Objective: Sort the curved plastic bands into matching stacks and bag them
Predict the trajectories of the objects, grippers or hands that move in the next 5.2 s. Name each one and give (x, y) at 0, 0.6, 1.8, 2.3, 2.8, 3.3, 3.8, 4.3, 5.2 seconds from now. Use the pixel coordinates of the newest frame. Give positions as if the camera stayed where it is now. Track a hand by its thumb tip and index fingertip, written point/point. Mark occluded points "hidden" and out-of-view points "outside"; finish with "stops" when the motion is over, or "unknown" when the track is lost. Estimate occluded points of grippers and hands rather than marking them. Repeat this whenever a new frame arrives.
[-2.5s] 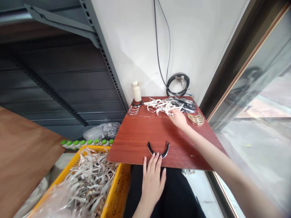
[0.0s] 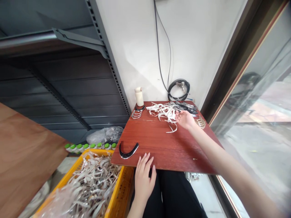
white curved band: (176, 116) (167, 161) (175, 160) (165, 164) (164, 163) (164, 162) (166, 161) stops
white curved band: (175, 129) (175, 129) (175, 131) (165, 146) (164, 156) (163, 159) (165, 159) stops
white curved band: hidden hidden hidden (169, 121) (169, 121) (169, 121) (169, 122) (167, 125) (165, 145)
left hand: (152, 167)/(154, 158) (158, 168)/(158, 157) (177, 162)/(179, 162) (165, 164)/(167, 164) (165, 164)/(164, 155) (164, 164)/(165, 155) (165, 163)/(168, 159) (164, 163)/(168, 161) (165, 164)/(168, 162)
right hand: (180, 111)/(182, 114) (158, 144)/(161, 146) (177, 130)/(178, 131) (165, 147)/(166, 148) (166, 155)/(166, 155) (165, 155)/(167, 158) (169, 123)/(171, 123) (177, 126)/(177, 127) (167, 144)/(168, 143)

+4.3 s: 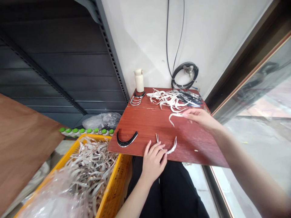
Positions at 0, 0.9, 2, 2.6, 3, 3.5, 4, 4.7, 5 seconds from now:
white curved band: (172, 115) (167, 136) (167, 147) stops
white curved band: hidden hidden (175, 109) (188, 119) (204, 150) (205, 154) stops
white curved band: hidden hidden hidden hidden hidden hidden (188, 106) (201, 135) (203, 146)
right hand: (183, 116)/(181, 118) (169, 135)/(169, 134) (175, 111)/(176, 111) (191, 121)/(193, 116) (209, 151)/(203, 144) (187, 115)/(186, 113) (187, 108)/(186, 108) (204, 135)/(198, 136) (204, 145)/(198, 148)

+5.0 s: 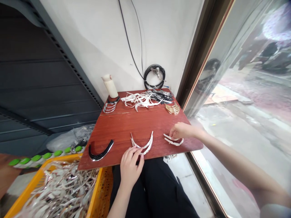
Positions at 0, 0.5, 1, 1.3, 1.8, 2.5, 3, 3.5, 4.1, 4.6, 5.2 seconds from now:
white curved band: (173, 139) (175, 143) (174, 146) stops
white curved band: hidden hidden hidden (153, 104) (153, 103) (164, 130) (169, 135) (173, 143) stops
right hand: (175, 138)/(171, 141) (179, 147)/(177, 145) (161, 120)/(160, 121) (153, 105)/(152, 104) (148, 95)/(151, 97) (166, 119)/(171, 122) (173, 136)/(173, 138) (176, 143)/(176, 146) (154, 106)/(153, 106) (149, 105)/(148, 106) (144, 101)/(144, 102)

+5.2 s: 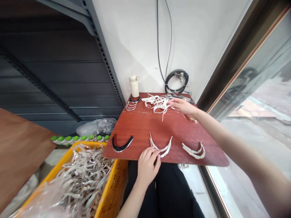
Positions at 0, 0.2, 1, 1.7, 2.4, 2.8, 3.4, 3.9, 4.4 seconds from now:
white curved band: (161, 150) (160, 151) (160, 151) (158, 153) (159, 152) (159, 150) (159, 151) (157, 144) (157, 144)
white curved band: (165, 109) (167, 125) (156, 140) (158, 151) (159, 150) (159, 148) (158, 145) (157, 142) (157, 142)
left hand: (158, 156)/(161, 151) (158, 156)/(160, 151) (158, 157)/(161, 154) (150, 157)/(149, 150) (161, 160)/(162, 158) (161, 160)/(162, 158) (160, 159)/(161, 154) (160, 159)/(162, 157) (160, 160)/(162, 158)
right hand: (169, 104)/(167, 104) (168, 123)/(165, 122) (159, 141)/(159, 141) (164, 154)/(165, 158) (162, 150)/(162, 151) (162, 151)/(162, 152) (161, 148)/(164, 152) (162, 146)/(160, 142) (159, 144)/(156, 141)

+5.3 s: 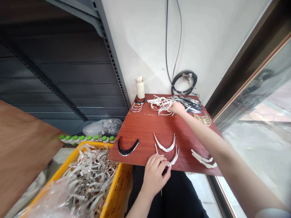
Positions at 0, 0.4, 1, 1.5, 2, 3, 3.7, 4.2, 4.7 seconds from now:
gold curved band: (164, 110) (165, 109) (213, 129) (204, 135) (212, 126) (210, 141) (206, 128) (207, 130) (207, 130)
left hand: (168, 166)/(170, 164) (168, 166)/(170, 164) (168, 164)/(170, 164) (168, 164)/(170, 163) (168, 164)/(170, 163) (168, 164)/(170, 163) (168, 164)/(170, 163) (170, 170)/(172, 166) outside
right hand: (169, 110)/(170, 109) (168, 106)/(170, 108) (213, 121)/(217, 125) (208, 130)/(209, 129) (210, 134)/(208, 132) (218, 140)/(216, 139) (213, 128)/(210, 128) unknown

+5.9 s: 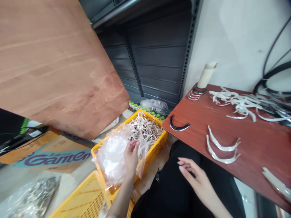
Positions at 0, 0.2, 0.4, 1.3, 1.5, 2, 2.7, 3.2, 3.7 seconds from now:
clear plastic zip bag: (139, 154) (166, 160) (179, 163) (192, 164) (192, 164) (203, 173) stops
left hand: (137, 143)/(136, 141) (165, 146)/(164, 143) (179, 151)/(178, 145) (207, 187)/(207, 187) (203, 181)/(204, 187) (208, 185)/(219, 191) (221, 197)/(228, 194) (222, 196)/(228, 194) (221, 196)/(225, 193)
right hand: (181, 168)/(178, 161) (171, 168)/(167, 163) (185, 169)/(179, 169) (209, 177)/(214, 191) (210, 179)/(213, 190) (230, 187)/(236, 198) outside outside outside

